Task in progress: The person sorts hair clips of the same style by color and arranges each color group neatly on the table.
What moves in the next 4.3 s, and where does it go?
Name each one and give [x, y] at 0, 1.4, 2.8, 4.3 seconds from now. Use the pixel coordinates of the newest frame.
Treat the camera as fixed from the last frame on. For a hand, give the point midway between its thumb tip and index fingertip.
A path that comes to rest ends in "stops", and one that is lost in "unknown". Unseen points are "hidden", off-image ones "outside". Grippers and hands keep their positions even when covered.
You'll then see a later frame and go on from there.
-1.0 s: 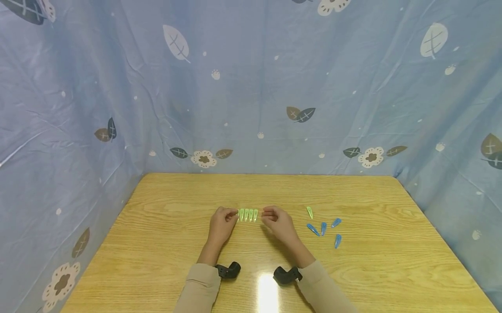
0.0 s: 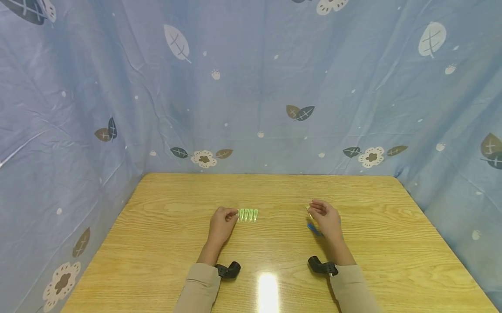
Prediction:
light green hair clip: [309, 211] [308, 207] [271, 213] [260, 213]
right hand: [312, 207] [311, 207] [273, 211] [264, 215]

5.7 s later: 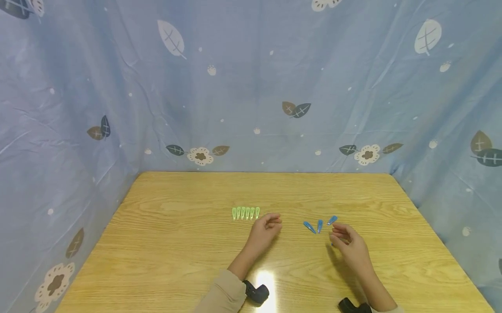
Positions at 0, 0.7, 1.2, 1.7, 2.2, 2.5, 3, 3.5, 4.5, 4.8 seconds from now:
blue hair clip: [310, 227] [310, 227] [311, 227] [306, 227] [306, 225] [304, 225] [287, 224] [257, 224] [233, 225] [233, 229]
left hand: [282, 221] [310, 230] [313, 227] [304, 228] [306, 228] [306, 227] [289, 225] [258, 225] [233, 226] [231, 226]

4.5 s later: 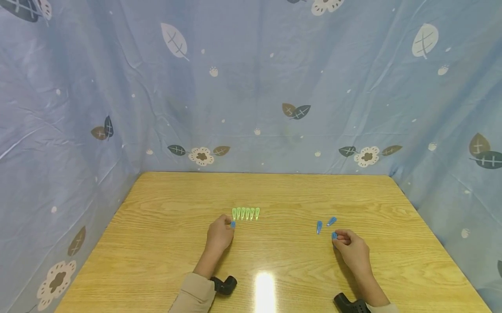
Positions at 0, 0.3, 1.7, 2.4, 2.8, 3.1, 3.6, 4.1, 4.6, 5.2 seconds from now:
blue hair clip: [334, 237] [335, 236] [298, 234] [252, 230] [241, 229] stops
right hand: [338, 239] [338, 239] [301, 233] [254, 229] [242, 228] [240, 228] [240, 227] [239, 225] [259, 225] [309, 222]

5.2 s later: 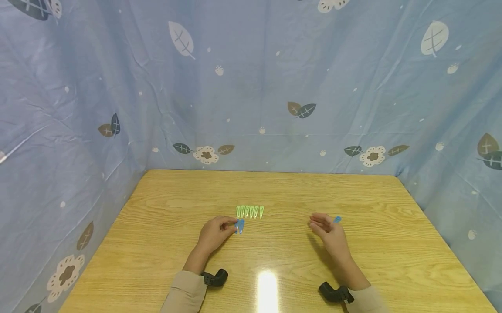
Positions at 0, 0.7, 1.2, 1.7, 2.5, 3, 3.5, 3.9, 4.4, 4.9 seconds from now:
blue hair clip: [337, 220] [337, 220] [339, 219] [340, 217] [333, 214] [305, 219] [277, 224] [262, 226] [251, 225] [248, 224]
right hand: [313, 221] [344, 222] [342, 222] [344, 217] [336, 214] [308, 218] [279, 224] [264, 225] [252, 226] [250, 227]

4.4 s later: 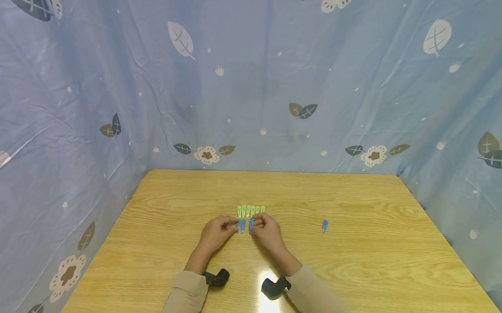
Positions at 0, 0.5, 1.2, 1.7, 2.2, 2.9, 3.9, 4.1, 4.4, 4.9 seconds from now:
right hand: [253, 226] [250, 226] [250, 226] [254, 224] [285, 219] [332, 223] [330, 221] [328, 219] [327, 219] [320, 219]

